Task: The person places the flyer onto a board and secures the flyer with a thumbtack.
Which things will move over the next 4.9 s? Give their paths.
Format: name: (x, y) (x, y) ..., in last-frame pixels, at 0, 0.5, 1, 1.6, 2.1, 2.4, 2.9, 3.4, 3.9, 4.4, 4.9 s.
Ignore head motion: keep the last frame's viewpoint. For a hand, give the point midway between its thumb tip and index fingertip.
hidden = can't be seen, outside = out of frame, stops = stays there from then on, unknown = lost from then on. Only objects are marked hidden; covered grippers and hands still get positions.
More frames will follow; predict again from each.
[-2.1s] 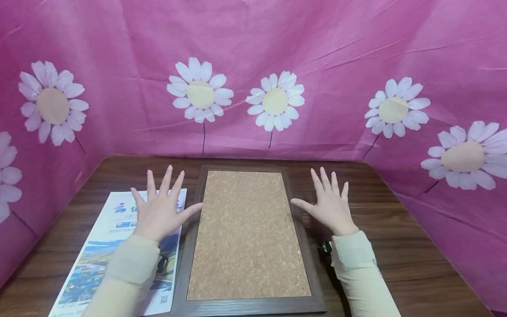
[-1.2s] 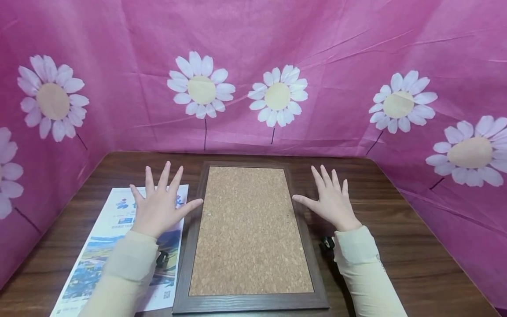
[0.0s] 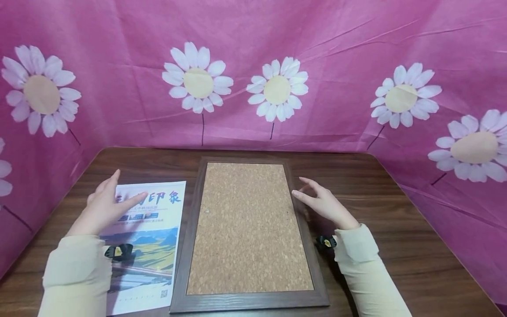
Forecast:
colorful travel flyer: (135, 240) (135, 240) (140, 244) (137, 231) (140, 221) (135, 212) (132, 207) (142, 216) (156, 218) (185, 221) (208, 217)
left hand: (131, 182) (117, 200) (102, 217) (97, 208) (101, 191) (97, 184) (96, 177) (109, 179) (133, 179) (162, 181) (185, 179)
right hand: (303, 186) (302, 192) (302, 198) stops

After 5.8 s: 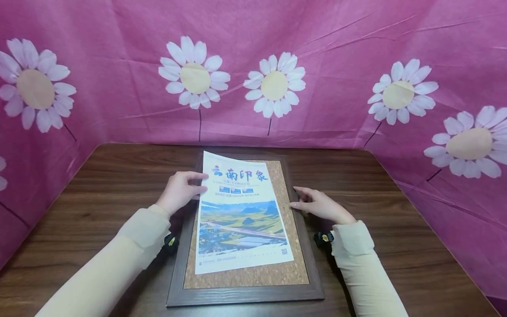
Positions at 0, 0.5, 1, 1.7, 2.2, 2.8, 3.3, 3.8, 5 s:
small thumbtack: hidden hidden hidden hidden (306, 202) (306, 202) (304, 201) (303, 202) (294, 191)
left hand: (210, 183) (214, 191) (216, 193) (215, 193) (200, 188) (197, 198) (196, 200) stops
right hand: (298, 197) (299, 196) (300, 196) (310, 190) (313, 196) (311, 200) (313, 204) (312, 204) (300, 192)

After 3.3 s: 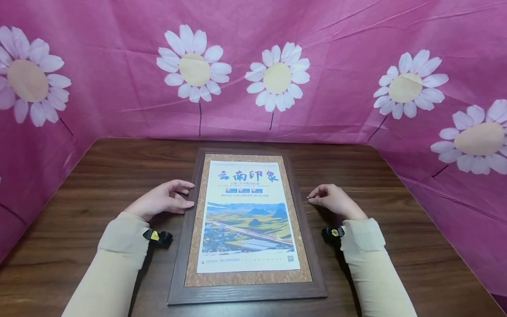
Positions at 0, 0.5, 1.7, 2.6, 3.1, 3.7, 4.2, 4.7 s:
small thumbtack: (307, 198) (306, 199) (297, 188) (260, 162) (247, 167) stops
right hand: (316, 201) (315, 201) (304, 189) (265, 162) (251, 167) (252, 168) (254, 167) (256, 168)

